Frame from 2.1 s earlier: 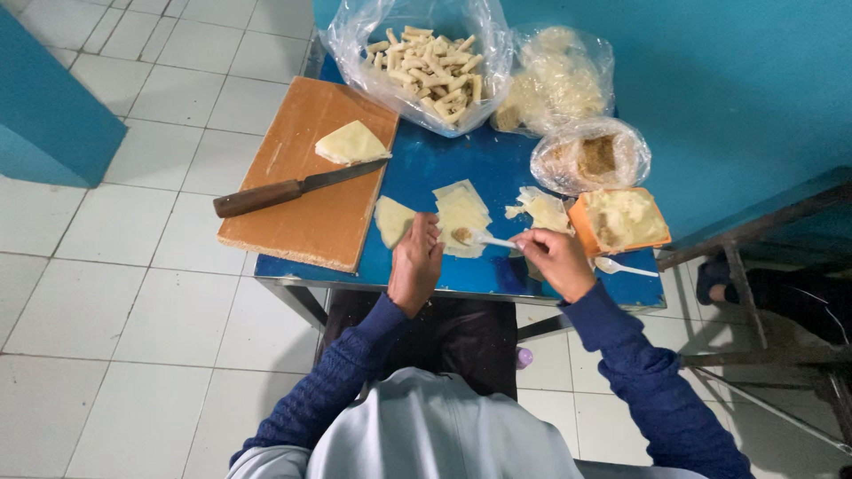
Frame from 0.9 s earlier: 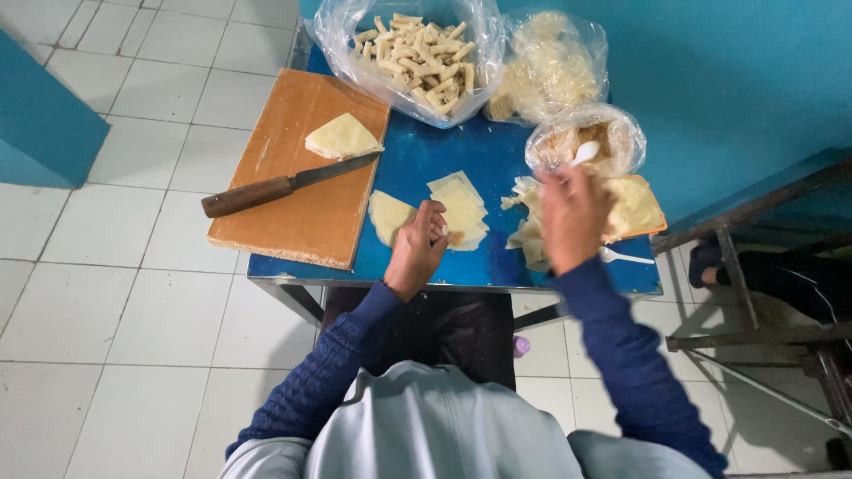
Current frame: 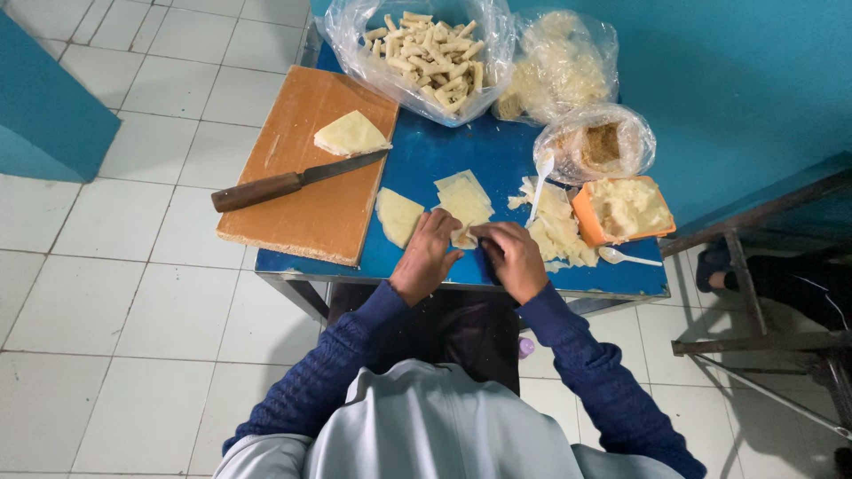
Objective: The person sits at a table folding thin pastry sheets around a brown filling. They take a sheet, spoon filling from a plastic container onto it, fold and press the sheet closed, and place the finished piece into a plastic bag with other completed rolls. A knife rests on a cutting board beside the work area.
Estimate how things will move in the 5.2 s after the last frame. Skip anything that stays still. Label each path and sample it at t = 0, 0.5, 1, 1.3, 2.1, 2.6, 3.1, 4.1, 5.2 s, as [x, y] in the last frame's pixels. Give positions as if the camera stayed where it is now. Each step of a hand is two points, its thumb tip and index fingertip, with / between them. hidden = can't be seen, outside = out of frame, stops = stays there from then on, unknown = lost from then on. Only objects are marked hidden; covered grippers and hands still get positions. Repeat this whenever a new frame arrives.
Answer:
white plastic spoon: [541, 184] [541, 184] [541, 184] [541, 184] [541, 184] [541, 184] [541, 184] [544, 174] [622, 159]
thin pastry sheet: [465, 232] [465, 225] [462, 230] [461, 231] [463, 222] [465, 216] [470, 199] hidden hidden
left hand: [460, 256]/[461, 225] [454, 234]/[459, 228] [451, 228]/[454, 229] [456, 233]/[455, 227] [455, 228]/[456, 223] [442, 231]/[434, 214] [445, 233]/[429, 217] [440, 228]/[444, 219] [439, 226]/[441, 210]
right hand: [485, 244]/[474, 230] [473, 224]/[479, 222] [468, 238]/[469, 230] [468, 231]/[470, 225] [468, 228]/[468, 219] [478, 229]/[465, 211] [468, 214]/[460, 170] [536, 193]/[551, 180] [638, 165]/[632, 158]

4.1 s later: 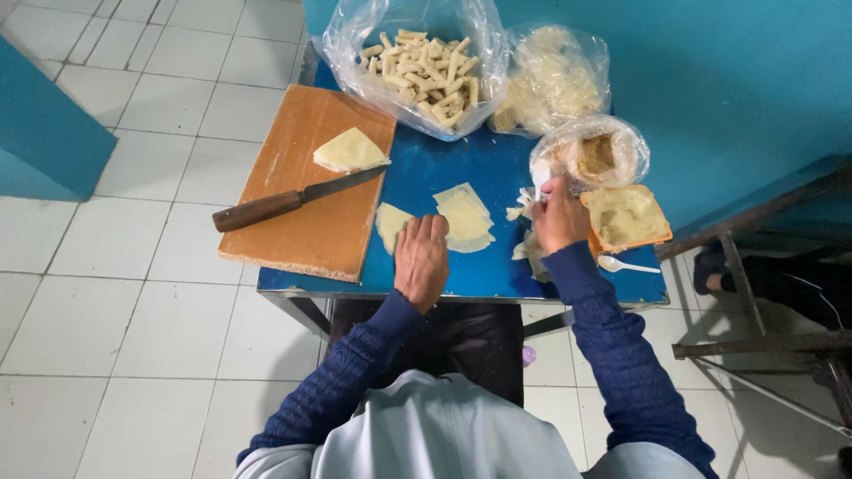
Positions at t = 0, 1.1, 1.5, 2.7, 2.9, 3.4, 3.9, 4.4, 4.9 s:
white plastic spoon: [539, 184] [615, 167] [618, 170] [479, 227] [479, 229] [488, 222] [601, 144] [603, 174] [603, 174]
left hand: [439, 241]/[442, 231] [438, 238]/[439, 223] [438, 239]/[440, 222] [444, 235]/[442, 214] [446, 232]/[442, 212] [447, 231]/[445, 211] [452, 236]/[450, 214] [452, 244]/[452, 221] [462, 255]/[461, 227]
right hand: [532, 203]/[546, 189] [632, 172]/[625, 166] [634, 176]/[630, 170] [496, 229]/[488, 226] [503, 232]/[491, 226] [508, 223]/[499, 220] [589, 157]/[591, 159] [487, 238]/[492, 230] [479, 245]/[475, 234]

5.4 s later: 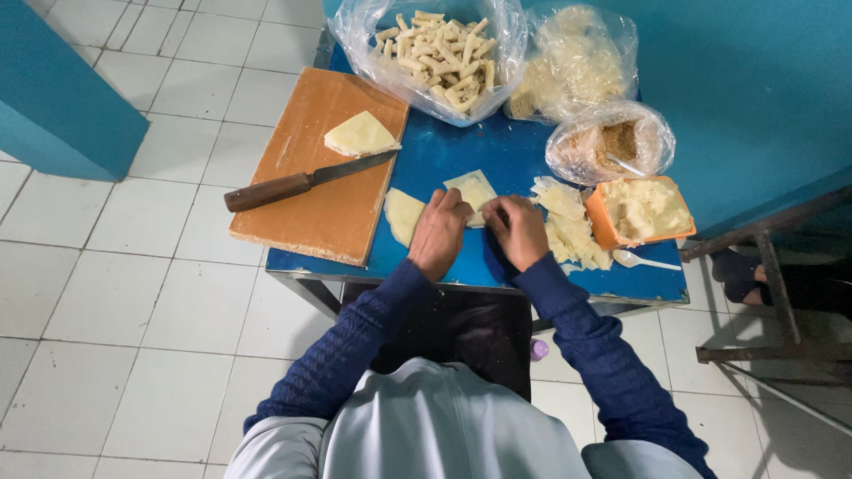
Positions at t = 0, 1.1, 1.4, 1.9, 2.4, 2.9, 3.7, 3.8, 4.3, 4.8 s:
white plastic spoon: [624, 164] [624, 164] [624, 164] [624, 164] [624, 164] [624, 164] [624, 164] [625, 159] [636, 141] [642, 146]
thin pastry sheet: [475, 213] [473, 214] [473, 212] [475, 209] [480, 196] [506, 140] hidden hidden hidden hidden
left hand: [462, 220]/[469, 216] [463, 211]/[465, 213] [463, 210]/[464, 211] [462, 213]/[460, 208] [461, 220]/[443, 199] [460, 218]/[442, 201] [446, 207]/[452, 193] [444, 207]/[452, 192] [448, 211]/[452, 187] [445, 206]/[451, 185]
right hand: [486, 211]/[489, 209] [479, 217]/[480, 210] [478, 221]/[480, 212] [491, 223]/[481, 206] [498, 202]/[471, 171] [506, 133]/[510, 107] [632, 169]/[635, 170] [646, 160]/[642, 164] [651, 142]/[650, 142] [674, 151]/[673, 146]

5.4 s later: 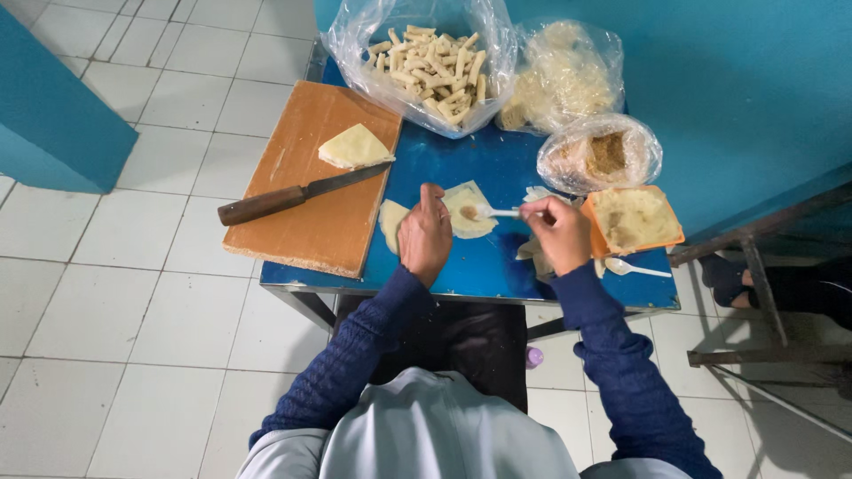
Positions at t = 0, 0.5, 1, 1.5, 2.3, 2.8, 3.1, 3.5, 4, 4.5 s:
white plastic spoon: [494, 213] [490, 222] [554, 182] [612, 174] stops
left hand: [443, 211]/[438, 192] [441, 224]/[437, 194] [442, 223]/[443, 193] [445, 222]/[450, 195] [453, 215]/[449, 181] [464, 220]/[461, 204] [466, 232]/[467, 220] [464, 207]/[464, 204] [457, 221]/[460, 215] [461, 219]/[461, 212]
right hand: [527, 212]/[527, 209] [520, 229]/[517, 226] [589, 206]/[586, 205] [506, 221]/[508, 212] [488, 226]/[487, 213] [483, 228]/[486, 223] [484, 218]/[488, 214] [481, 215]/[479, 209] [472, 222]/[476, 216] [471, 216]/[475, 211]

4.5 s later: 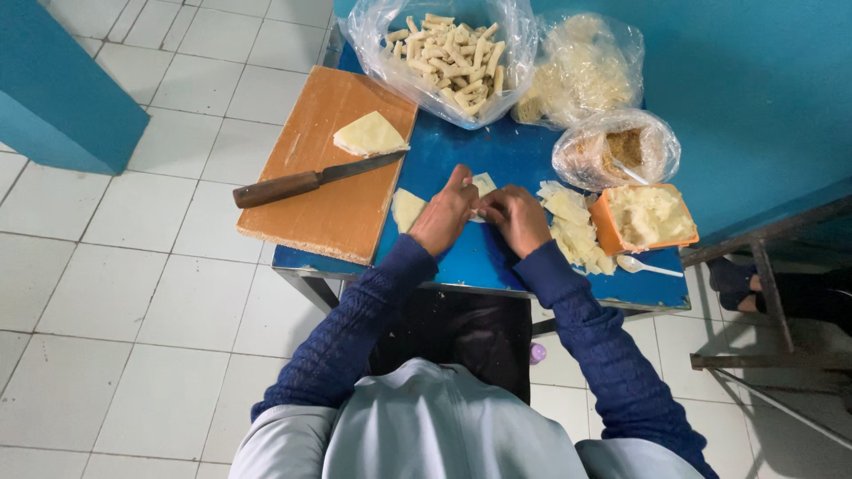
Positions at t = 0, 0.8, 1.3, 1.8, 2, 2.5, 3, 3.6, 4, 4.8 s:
white plastic spoon: [628, 170] [628, 170] [628, 170] [628, 170] [630, 172] [633, 175] [647, 155] [647, 151] [618, 170] [509, 211]
thin pastry sheet: [479, 208] [480, 202] [482, 190] [498, 179] [508, 111] hidden hidden hidden hidden hidden
left hand: [472, 211]/[473, 205] [474, 206]/[471, 201] [467, 211]/[450, 188] [466, 210]/[451, 190] [464, 207]/[456, 193] [460, 203]/[466, 190] [461, 200]/[466, 188] [461, 205]/[463, 182] stops
right hand: [482, 209]/[486, 205] [486, 208]/[485, 199] [499, 194]/[484, 173] [504, 178]/[505, 147] [533, 111]/[528, 91] [632, 178]/[640, 170] [665, 157]/[666, 154] [675, 155]/[675, 154] [643, 182]/[647, 178] [536, 222]/[532, 219]

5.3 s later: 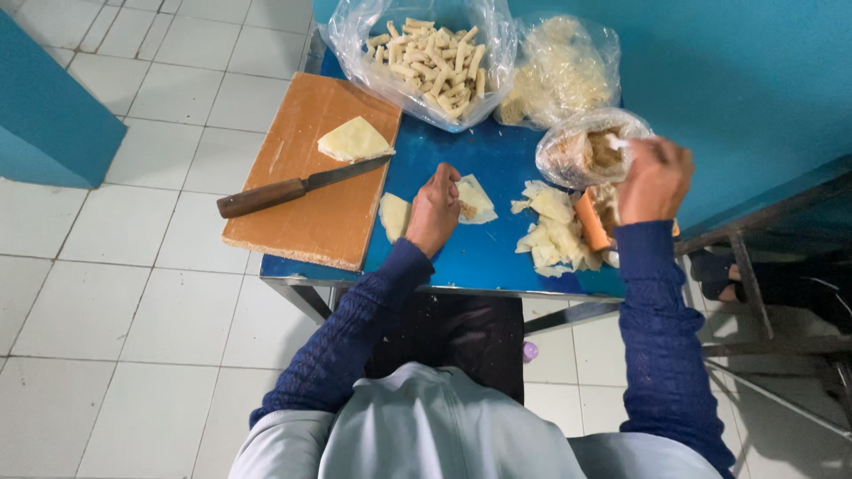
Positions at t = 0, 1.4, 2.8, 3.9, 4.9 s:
white plastic spoon: [619, 144] [596, 161] stops
left hand: [456, 204]/[455, 180] [460, 228]/[464, 199] [463, 199]/[462, 199] [463, 187]/[461, 188] [445, 192]/[456, 183]
right hand: [643, 154]/[633, 146] [485, 220]/[483, 204] [475, 208]/[478, 199] [464, 201]/[478, 200] [473, 204]/[475, 200]

